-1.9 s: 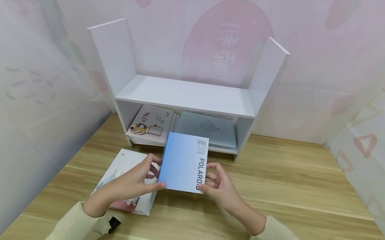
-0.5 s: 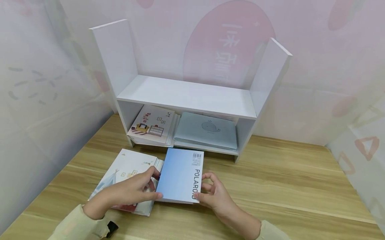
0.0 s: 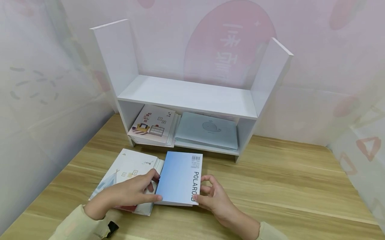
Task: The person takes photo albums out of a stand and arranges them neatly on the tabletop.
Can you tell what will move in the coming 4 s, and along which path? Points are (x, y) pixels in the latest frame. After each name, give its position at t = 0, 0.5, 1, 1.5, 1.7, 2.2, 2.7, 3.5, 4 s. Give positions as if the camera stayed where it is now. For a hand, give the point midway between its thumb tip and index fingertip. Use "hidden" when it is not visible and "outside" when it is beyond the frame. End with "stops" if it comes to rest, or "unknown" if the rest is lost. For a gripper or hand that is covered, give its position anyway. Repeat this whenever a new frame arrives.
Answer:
left hand: (157, 188) (157, 188) (157, 190) (156, 191) (157, 191) (157, 191) (158, 191) (158, 177) (163, 153)
right hand: (190, 189) (190, 188) (189, 190) (189, 193) (190, 195) (192, 197) (195, 194) (227, 166) (231, 150)

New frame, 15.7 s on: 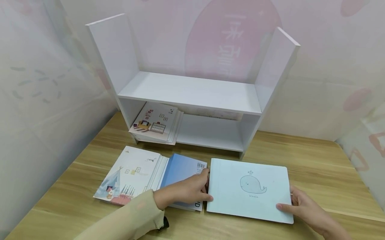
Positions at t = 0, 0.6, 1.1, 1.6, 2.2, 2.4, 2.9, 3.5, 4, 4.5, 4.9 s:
left hand: (206, 182) (207, 183) (208, 187) (208, 184) (207, 185) (201, 182) (179, 164) (158, 148) (146, 136) (138, 127) (133, 126)
right hand: (271, 193) (269, 195) (270, 196) (272, 198) (284, 191) (287, 186) (279, 174) (260, 164) (242, 156) (226, 148) (217, 139)

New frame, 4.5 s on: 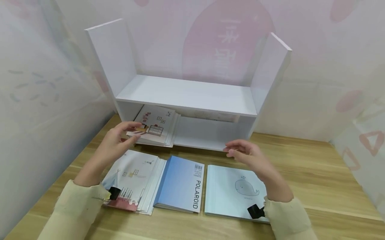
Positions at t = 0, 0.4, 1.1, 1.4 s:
left hand: (136, 130) (131, 128) (128, 129) (127, 129)
right hand: (223, 149) (214, 141) (191, 135) (184, 134)

